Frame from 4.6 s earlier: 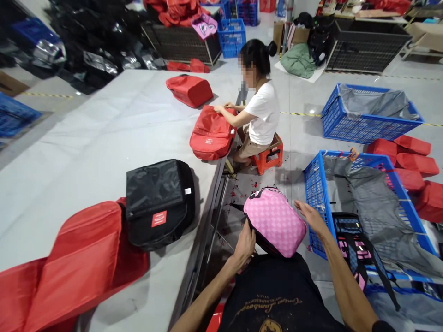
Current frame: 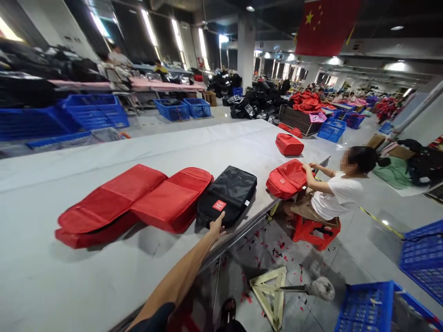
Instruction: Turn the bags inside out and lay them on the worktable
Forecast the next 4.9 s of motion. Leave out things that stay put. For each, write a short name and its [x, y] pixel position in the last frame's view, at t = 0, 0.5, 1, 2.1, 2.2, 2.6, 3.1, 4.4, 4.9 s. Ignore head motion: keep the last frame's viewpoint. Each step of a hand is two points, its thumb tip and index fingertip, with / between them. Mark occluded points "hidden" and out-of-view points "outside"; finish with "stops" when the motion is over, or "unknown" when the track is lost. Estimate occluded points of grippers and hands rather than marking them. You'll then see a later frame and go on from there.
blue checkered backpack with black lining: [227, 196] [219, 209] [207, 228] [255, 223] [257, 223] [250, 225] [233, 221] [210, 251] [214, 227]

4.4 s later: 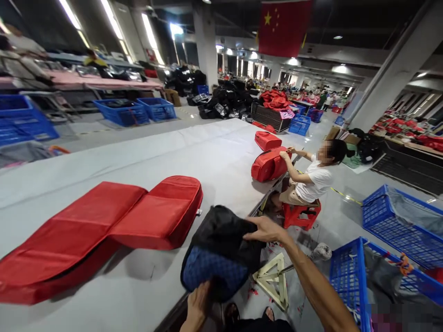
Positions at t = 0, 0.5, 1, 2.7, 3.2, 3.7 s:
blue checkered backpack with black lining: [221, 254] [222, 230] [275, 265] [314, 252] [317, 254] [306, 266]
right hand: [244, 236]/[239, 227] [230, 244]/[234, 209] [294, 264]/[293, 247] unknown

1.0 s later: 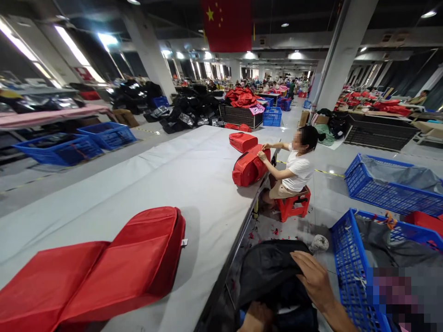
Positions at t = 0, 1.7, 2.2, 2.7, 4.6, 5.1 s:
blue checkered backpack with black lining: [276, 281] [313, 245] [315, 248] [309, 262] [304, 257] [304, 262]

